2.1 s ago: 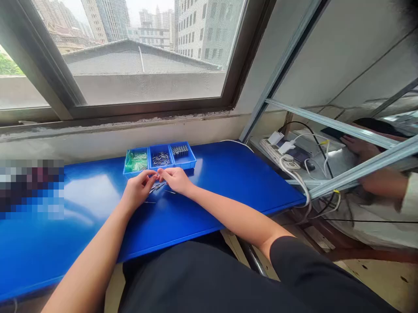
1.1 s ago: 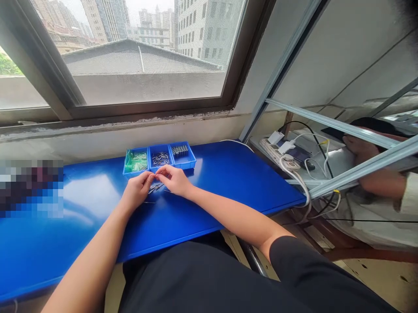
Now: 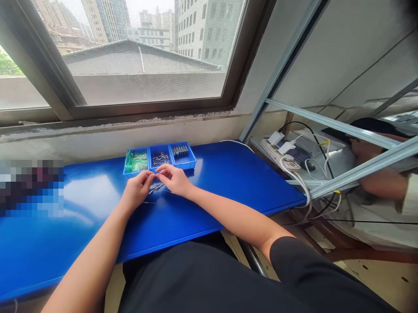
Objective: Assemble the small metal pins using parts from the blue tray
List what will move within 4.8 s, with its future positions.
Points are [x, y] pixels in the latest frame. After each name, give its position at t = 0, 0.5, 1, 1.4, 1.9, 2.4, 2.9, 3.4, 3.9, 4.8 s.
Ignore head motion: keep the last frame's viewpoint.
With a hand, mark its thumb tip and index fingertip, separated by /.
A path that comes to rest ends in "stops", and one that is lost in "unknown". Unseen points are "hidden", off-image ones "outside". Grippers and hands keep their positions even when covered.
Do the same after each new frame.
right hand: [157, 176]/[156, 173] [156, 175]/[156, 178] [157, 172]/[160, 182] [158, 174]/[156, 174] [157, 172]/[158, 181] [156, 179]/[154, 179] [158, 177]/[155, 170] [156, 175]/[160, 172] stops

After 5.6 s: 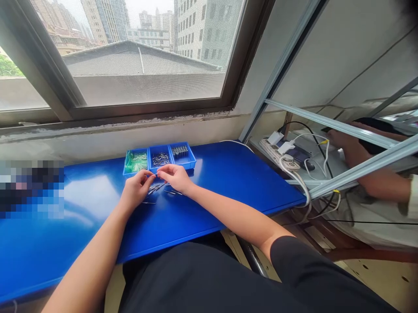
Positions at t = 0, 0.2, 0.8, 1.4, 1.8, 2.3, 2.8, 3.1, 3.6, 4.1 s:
metal pin with thick tip: hidden hidden hidden hidden hidden [167, 194] [160, 199] stops
right hand: [156, 174]/[157, 173] [156, 175]/[157, 173] [161, 180]/[157, 180] [165, 181]/[160, 184] [169, 180]/[164, 181] [167, 185]/[158, 186] [167, 187]/[157, 189] [164, 187]/[156, 190] [163, 178]/[158, 178] [159, 182]/[152, 175]

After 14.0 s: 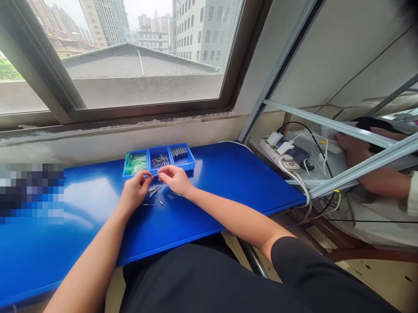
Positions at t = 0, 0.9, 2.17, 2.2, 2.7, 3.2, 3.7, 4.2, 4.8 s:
right hand: [159, 175]/[158, 173] [158, 175]/[157, 174] [157, 180]/[154, 180] [157, 180]/[154, 180] [155, 178]/[155, 176] [157, 177]/[155, 174] [156, 175]/[158, 181] [156, 171]/[158, 184] [156, 177]/[155, 177]

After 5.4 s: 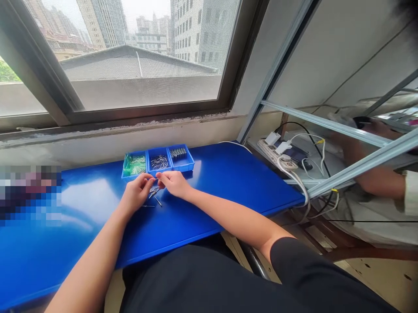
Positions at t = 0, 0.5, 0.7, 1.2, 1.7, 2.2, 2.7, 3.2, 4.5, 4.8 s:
right hand: [155, 174]/[159, 187] [154, 176]/[157, 184] [155, 175]/[158, 185] [154, 181]/[153, 181] [154, 180]/[156, 178] [155, 176]/[157, 174] [155, 176]/[158, 175] [161, 168]/[161, 161] [159, 183]/[158, 183] [157, 183]/[154, 184]

